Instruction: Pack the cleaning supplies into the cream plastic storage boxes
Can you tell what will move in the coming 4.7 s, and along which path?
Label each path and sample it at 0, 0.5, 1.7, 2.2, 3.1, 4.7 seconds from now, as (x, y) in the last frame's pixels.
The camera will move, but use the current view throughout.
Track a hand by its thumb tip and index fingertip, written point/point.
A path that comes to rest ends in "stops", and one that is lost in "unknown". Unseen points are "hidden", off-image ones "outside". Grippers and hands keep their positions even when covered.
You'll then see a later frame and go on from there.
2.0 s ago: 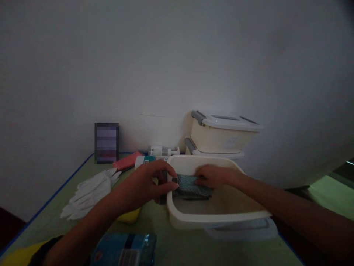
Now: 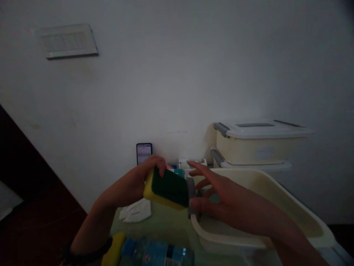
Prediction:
yellow and green sponge: (167, 189) (191, 179) (232, 198) (219, 197) (211, 202) (191, 215)
open cream plastic storage box: (254, 211) (254, 211) (250, 212) (214, 217) (204, 204) (207, 208)
left hand: (162, 188)/(161, 178) (178, 225)/(175, 151) (197, 181)/(192, 175) (172, 174)/(174, 166) (169, 168)/(171, 161) (172, 174)/(177, 171)
right hand: (191, 204)/(187, 166) (203, 205)/(201, 155) (234, 193)/(233, 188) (221, 190)/(221, 189) (211, 188)/(204, 188) (198, 217)/(185, 215)

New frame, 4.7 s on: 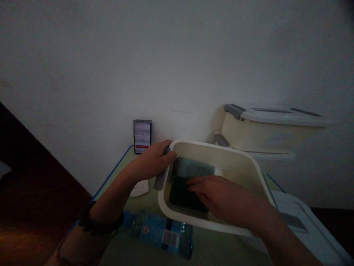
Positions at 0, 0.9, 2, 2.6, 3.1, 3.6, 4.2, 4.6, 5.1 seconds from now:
yellow and green sponge: (189, 194) hidden (220, 206) stops
yellow and green sponge: (117, 220) (117, 220) (117, 220) (117, 220) (97, 210) hidden hidden hidden hidden
open cream plastic storage box: (215, 188) (207, 190) (252, 198) (256, 195) stops
left hand: (175, 152)/(179, 150) (170, 152)/(169, 156) (186, 155)/(186, 162) (158, 188)/(156, 180) (116, 209)/(122, 196) (215, 151)/(204, 136) (222, 164)/(212, 127) (222, 159)/(215, 123) (208, 158)/(207, 133)

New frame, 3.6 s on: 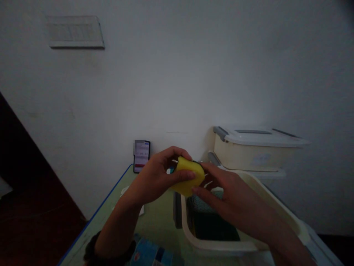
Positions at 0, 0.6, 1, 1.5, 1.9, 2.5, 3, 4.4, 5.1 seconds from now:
yellow and green sponge: (188, 177) (205, 172) (205, 165) (206, 170) (210, 170) (211, 175) (209, 180) (201, 221) (199, 223)
left hand: (196, 175)/(190, 161) (198, 187)/(194, 154) (204, 181)/(197, 151) (192, 181)/(192, 158) (198, 180)/(199, 159) (198, 185)/(196, 164) (197, 189)/(196, 169) (184, 205)/(185, 185) (185, 203)/(184, 183)
right hand: (194, 187)/(190, 172) (214, 179)/(210, 168) (207, 181)/(206, 158) (208, 183)/(205, 166) (213, 184)/(208, 167) (212, 186)/(206, 171) (209, 191)/(204, 178) (205, 226)/(194, 221) (202, 234)/(196, 228)

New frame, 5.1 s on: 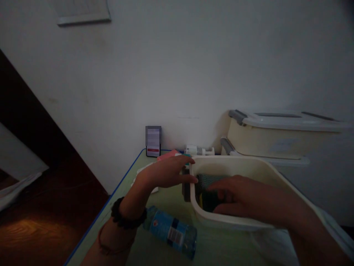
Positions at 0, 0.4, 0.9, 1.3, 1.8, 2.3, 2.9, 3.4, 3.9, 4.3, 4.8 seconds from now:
yellow and green sponge: (211, 200) (221, 203) stops
blue plastic bottle: (169, 230) (169, 230) (163, 206) (159, 171) (172, 192) stops
white glove: (145, 177) (145, 177) (145, 177) (145, 177) (145, 177) (145, 177) (145, 177) (145, 177) (153, 178) (166, 168) (169, 155)
left hand: (198, 182)/(196, 165) (177, 235)/(179, 213) (154, 222)/(169, 204) (166, 180)/(168, 169) (181, 186)/(181, 186) (181, 180)/(181, 174) (178, 178)/(182, 173) (165, 168)/(165, 164) (156, 171)/(156, 168) (163, 157)/(161, 162) (165, 143)/(161, 150)
right hand: (216, 209)/(209, 204) (218, 206)/(208, 192) (217, 201)/(208, 191) (224, 189)/(217, 180) (216, 194)/(212, 190) (216, 193)/(213, 191) (217, 193)/(213, 189) (216, 195)/(213, 193) (216, 196)/(213, 193) (217, 196)/(216, 195) (215, 196)/(216, 196)

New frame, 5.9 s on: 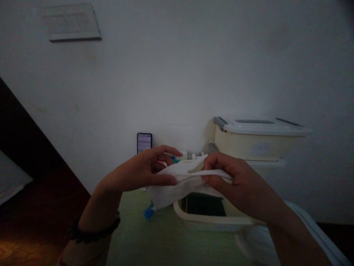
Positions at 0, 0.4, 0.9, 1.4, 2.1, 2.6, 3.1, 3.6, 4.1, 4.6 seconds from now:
white glove: (178, 181) (172, 169) (185, 189) (196, 176) (205, 179) (198, 182) (194, 185) stops
left hand: (179, 182)/(182, 155) (176, 158)/(173, 152) (192, 173)/(190, 156) (195, 163)/(188, 152) (181, 164)/(182, 165) (181, 168)/(180, 159) (183, 169)/(183, 163) (182, 168)/(183, 164) stops
right hand: (204, 174)/(206, 179) (205, 176)/(203, 166) (191, 174)/(194, 166) (206, 167)/(212, 159) (220, 169)/(218, 164) (210, 171)/(214, 168) (208, 171)/(215, 169) (207, 173)/(212, 170) (207, 171)/(208, 169) (206, 173)/(207, 171)

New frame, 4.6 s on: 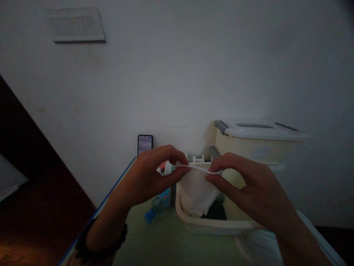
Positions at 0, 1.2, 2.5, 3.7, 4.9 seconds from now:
white glove: (199, 189) (198, 189) (203, 184) (204, 197) (229, 182)
left hand: (185, 169)/(185, 166) (188, 170)/(184, 169) (199, 173)/(210, 167) (204, 178)/(204, 175) (241, 244)/(226, 194)
right hand: (209, 176)/(210, 175) (206, 175)/(211, 168) (209, 171)/(214, 163) (211, 176)/(216, 176) (239, 160)/(259, 164)

